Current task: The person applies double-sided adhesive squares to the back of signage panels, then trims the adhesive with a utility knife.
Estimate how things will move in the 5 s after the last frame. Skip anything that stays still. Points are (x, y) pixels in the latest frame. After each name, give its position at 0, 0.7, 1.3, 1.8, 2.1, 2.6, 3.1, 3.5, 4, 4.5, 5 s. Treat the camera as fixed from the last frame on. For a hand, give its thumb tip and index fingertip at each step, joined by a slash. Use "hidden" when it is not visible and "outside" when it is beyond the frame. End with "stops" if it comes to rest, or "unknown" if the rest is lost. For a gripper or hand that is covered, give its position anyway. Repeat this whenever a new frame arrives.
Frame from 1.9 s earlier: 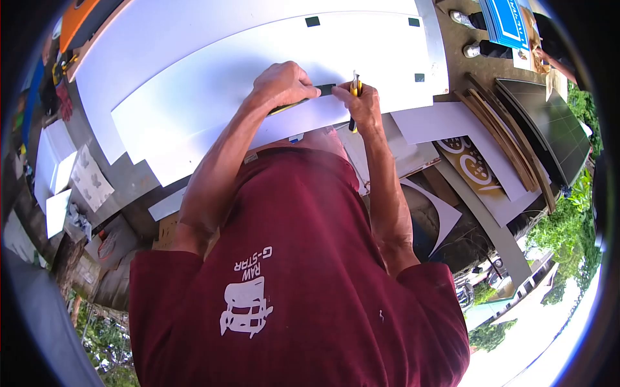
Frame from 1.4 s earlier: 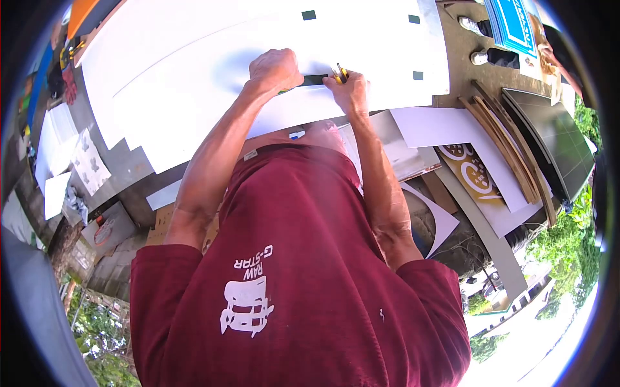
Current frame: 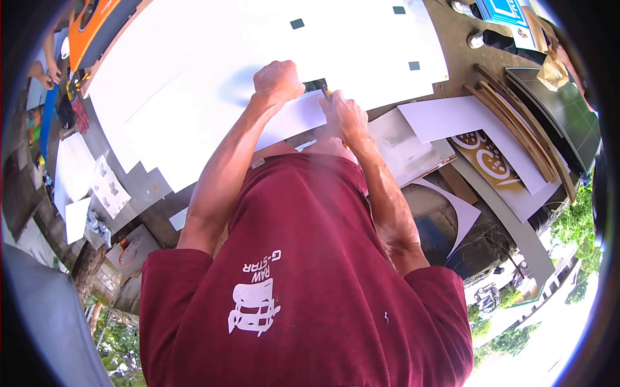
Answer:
roll of dark green double-sided tape with yellow core: (285, 91) (282, 98) (275, 99) (212, 99) (185, 143) (78, 243) (160, 133) (165, 141) (159, 117) (157, 98) (158, 99)
yellow and black utility knife: (333, 104) (334, 123) (332, 80) (334, 78) (368, 91) (350, 120) (218, 130) (208, 115) (206, 81) (199, 66) (195, 67)
left hand: (293, 86)/(289, 86) (295, 88)/(290, 85) (298, 85)/(291, 82) (232, 73)/(229, 74) (193, 117)/(192, 118) (94, 263)/(78, 266) (166, 125)/(166, 125) (179, 119)/(180, 119) (164, 98)/(168, 97) (163, 88)/(162, 89) (161, 90)/(162, 89)
right hand: (322, 101)/(336, 105) (324, 120)/(339, 121) (313, 86)/(336, 88) (312, 85)/(336, 89) (357, 72)/(363, 83) (348, 106)/(355, 109) (194, 110)/(204, 103) (188, 115)/(196, 115) (188, 80)/(196, 82) (189, 73)/(198, 70) (188, 74)/(196, 71)

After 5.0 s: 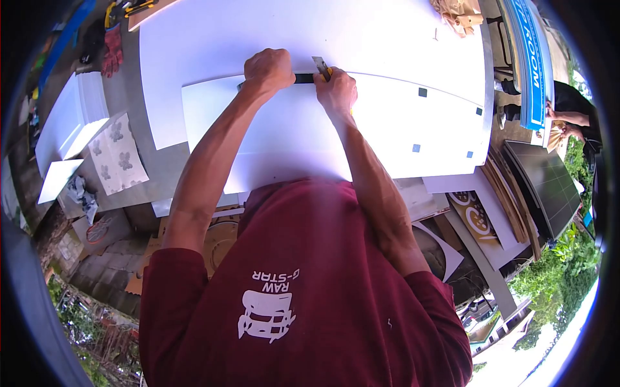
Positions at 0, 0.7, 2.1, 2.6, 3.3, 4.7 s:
roll of dark green double-sided tape with yellow core: (264, 83) (266, 82) (269, 79) (271, 77) (227, 139) (267, 146)
yellow and black utility knife: (326, 74) (332, 80) (317, 108) (319, 124) (332, 86) (331, 154)
left hand: (280, 77)/(278, 75) (286, 75)/(280, 74) (284, 76)/(279, 77) (284, 74)/(280, 73) (250, 124)/(245, 124) (287, 148)/(281, 143)
right hand: (316, 77)/(324, 78) (316, 80)/(333, 76) (309, 92)/(318, 99) (314, 108)/(318, 114) (308, 78)/(324, 89) (311, 145)/(318, 146)

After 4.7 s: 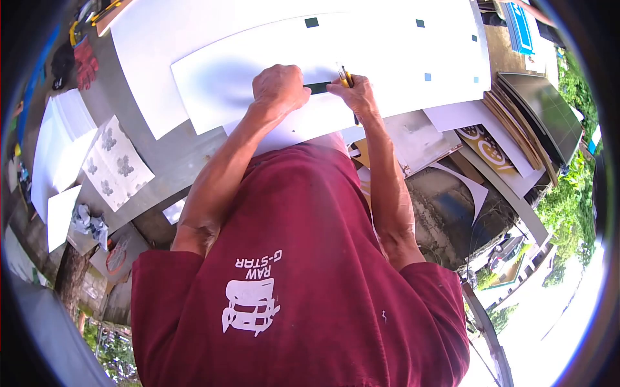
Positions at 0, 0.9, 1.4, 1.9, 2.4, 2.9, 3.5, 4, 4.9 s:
roll of dark green double-sided tape with yellow core: (281, 97) (280, 98) (280, 100) (279, 98) (279, 98) (263, 86) (217, 127) (231, 130) (141, 110)
yellow and black utility knife: (350, 92) (337, 82) (340, 89) (337, 113) (333, 110) (341, 119) (328, 83) (297, 102) (196, 75)
left hand: (305, 92)/(296, 90) (300, 93)/(293, 92) (306, 93)/(295, 92) (303, 94)/(294, 92) (306, 93)/(295, 91) (290, 81)/(281, 79) (212, 109)/(213, 108) (250, 120)/(249, 120) (146, 95)/(147, 93)
right hand: (327, 86)/(333, 87) (324, 88)/(337, 86) (321, 91)/(343, 90) (330, 103)/(340, 106) (323, 104)/(334, 105) (336, 111)/(341, 115) (315, 85)/(330, 83) (269, 102)/(273, 101) (176, 76)/(187, 75)

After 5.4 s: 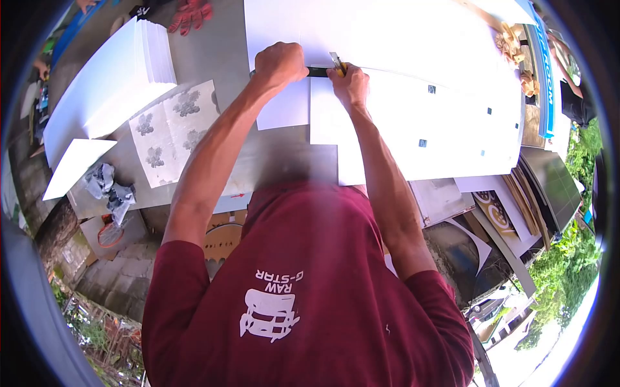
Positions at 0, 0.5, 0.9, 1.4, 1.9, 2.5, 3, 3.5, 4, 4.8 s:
roll of dark green double-sided tape with yellow core: (278, 74) (276, 73) (276, 72) (277, 73) (276, 73) (276, 73) (275, 74) (270, 80) (266, 73) (262, 99)
yellow and black utility knife: (341, 72) (338, 69) (337, 68) (338, 68) (340, 84) (329, 97) (332, 119) (334, 93) (332, 80) (332, 76)
left hand: (301, 70)/(295, 67) (296, 69)/(293, 67) (294, 70)/(294, 68) (296, 70)/(294, 69) (293, 69)/(292, 68) (292, 69)/(291, 68) (293, 69)/(291, 68) (288, 79)/(283, 78) (283, 70)/(283, 72) (280, 83)/(275, 82)
right hand: (328, 71)/(336, 70) (326, 70)/(335, 69) (325, 69)/(335, 69) (321, 70)/(336, 72) (326, 85)/(341, 85) (320, 84)/(330, 88) (321, 107)/(330, 109) (322, 86)/(335, 94) (316, 81)/(333, 85) (316, 78)/(335, 82)

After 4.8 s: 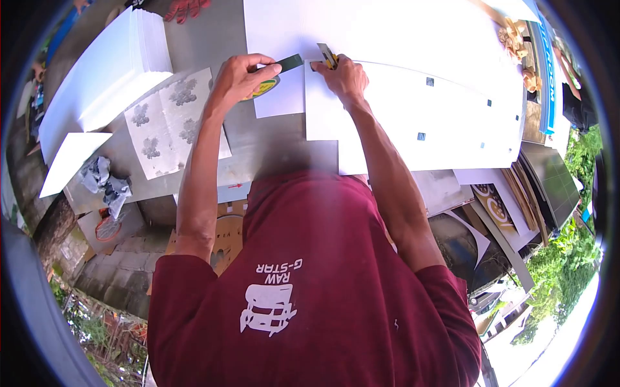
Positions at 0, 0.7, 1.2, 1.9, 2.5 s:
roll of dark green double-sided tape with yellow core: (261, 85) (282, 98) (284, 95) (280, 92) (284, 89)
yellow and black utility knife: (333, 64) (381, 111) (356, 107) (338, 91) (336, 91)
left hand: (280, 69)/(274, 68) (299, 83)/(295, 83) (312, 88)/(307, 86) (305, 90)/(298, 88) (310, 90)/(303, 81)
right hand: (316, 65)/(336, 70) (363, 115)/(382, 112) (338, 94)/(337, 94) (324, 98)/(331, 99) (327, 99)/(333, 98)

